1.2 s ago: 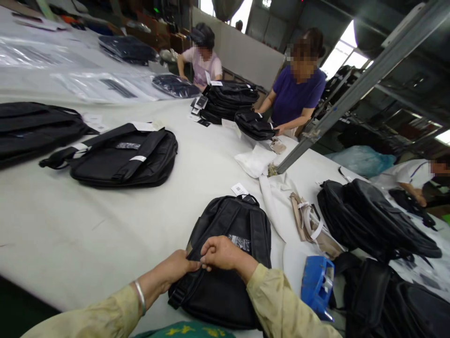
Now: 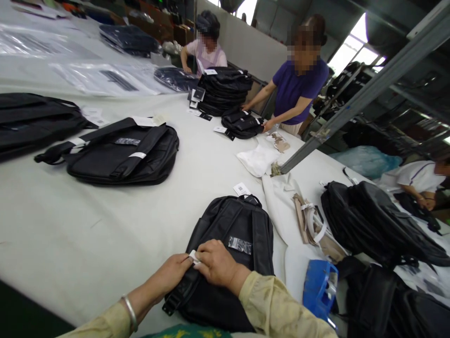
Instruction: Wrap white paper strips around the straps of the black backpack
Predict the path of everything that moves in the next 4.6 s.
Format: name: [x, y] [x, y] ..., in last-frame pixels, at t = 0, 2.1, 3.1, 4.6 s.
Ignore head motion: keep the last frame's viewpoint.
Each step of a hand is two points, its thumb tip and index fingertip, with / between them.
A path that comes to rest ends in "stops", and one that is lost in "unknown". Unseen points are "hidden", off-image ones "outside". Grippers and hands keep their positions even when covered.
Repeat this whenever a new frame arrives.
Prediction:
black backpack: [225, 263] [225, 263] [225, 263] [230, 242]
white paper strip: [195, 257] [208, 259] [203, 262] hidden
left hand: [197, 259]/[194, 269] [207, 260]/[205, 265] [210, 262]/[206, 272] [213, 233]/[202, 239]
right hand: [195, 265]/[194, 261] [314, 318]/[312, 324] [206, 266]/[214, 273] [252, 240]/[250, 237]

